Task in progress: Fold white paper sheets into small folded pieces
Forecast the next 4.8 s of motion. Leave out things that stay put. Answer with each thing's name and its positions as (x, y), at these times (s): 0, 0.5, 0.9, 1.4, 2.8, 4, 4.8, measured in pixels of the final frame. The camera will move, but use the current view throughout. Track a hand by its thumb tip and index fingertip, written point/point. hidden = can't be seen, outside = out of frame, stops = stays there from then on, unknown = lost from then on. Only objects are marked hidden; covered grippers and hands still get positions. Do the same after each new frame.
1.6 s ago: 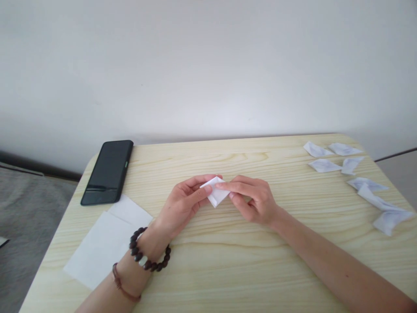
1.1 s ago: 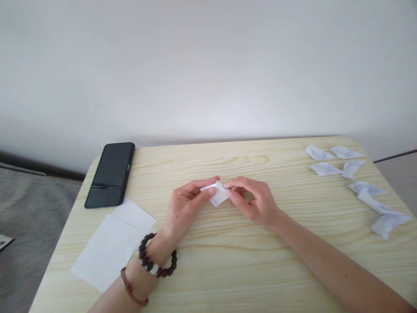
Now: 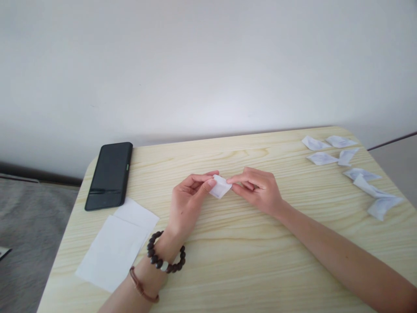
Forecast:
left hand: (216, 180)/(214, 180) (221, 184)/(221, 182) (220, 182)/(219, 181) (220, 183)/(219, 180) (222, 186)/(222, 186) (228, 193)/(222, 180) (213, 188)/(219, 183)
right hand: (233, 184)/(227, 184) (232, 187)/(229, 190) (230, 195)/(228, 188) (229, 192)/(229, 191) (227, 190)/(229, 190) (231, 183)/(234, 182) (229, 184)/(223, 182)

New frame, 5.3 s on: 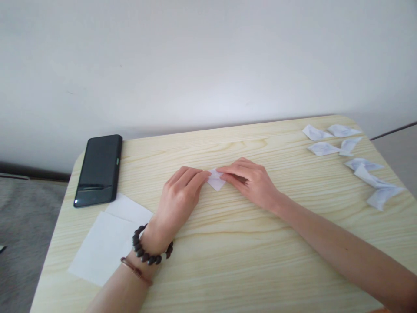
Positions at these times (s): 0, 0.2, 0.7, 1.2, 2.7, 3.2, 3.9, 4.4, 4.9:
left hand: (205, 180)/(211, 177) (212, 183)/(213, 179) (213, 181)/(205, 185) (211, 179)/(205, 183) (206, 177)/(213, 173) (207, 179)/(214, 171) (212, 186)/(215, 173) (212, 185)/(212, 172) (210, 183)/(214, 174)
right hand: (223, 178)/(215, 174) (220, 177)/(219, 177) (221, 176)/(223, 178) (219, 175)/(226, 178) (224, 173)/(228, 172) (223, 175)/(225, 175) (223, 176)/(223, 175) (227, 179)/(218, 174) (224, 180)/(223, 178)

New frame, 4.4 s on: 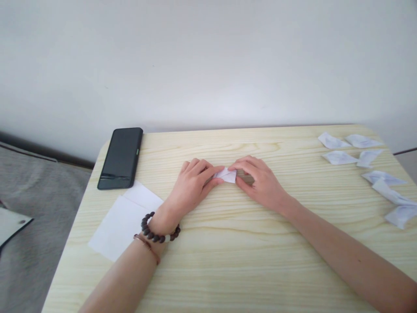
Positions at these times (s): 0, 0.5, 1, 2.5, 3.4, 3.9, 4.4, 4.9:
small folded white paper: (226, 176) (226, 174) (227, 177) (223, 182) (229, 181) (230, 179) (229, 181) (234, 182)
left hand: (223, 182)/(223, 169) (221, 179)/(226, 171) (222, 181)/(224, 179) (217, 182)/(223, 182) (226, 180)/(221, 177) (233, 185)/(229, 181) (233, 184)/(228, 182) (228, 186)/(233, 188)
right hand: (237, 177)/(229, 172) (236, 177)/(234, 176) (235, 177)/(233, 174) (236, 186)/(224, 184) (238, 182)/(231, 171) (238, 183)/(235, 177) (243, 189)/(241, 186) (248, 188)/(243, 186)

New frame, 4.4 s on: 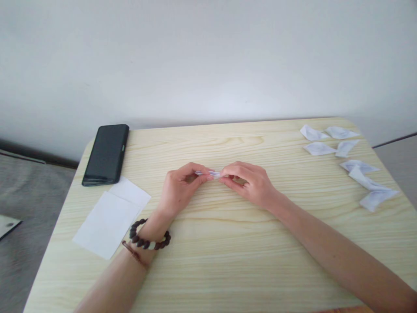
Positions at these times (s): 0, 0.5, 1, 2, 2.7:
small folded white paper: (210, 174) (214, 174) (210, 180) (215, 181) (222, 185)
left hand: (214, 176)/(210, 175) (209, 178)/(213, 180) (211, 184)/(214, 178) (220, 188)/(218, 186) (216, 185)/(219, 197)
right hand: (223, 180)/(221, 178) (228, 179)/(222, 178) (227, 185)/(224, 185) (228, 178)/(225, 179) (226, 186)/(233, 194)

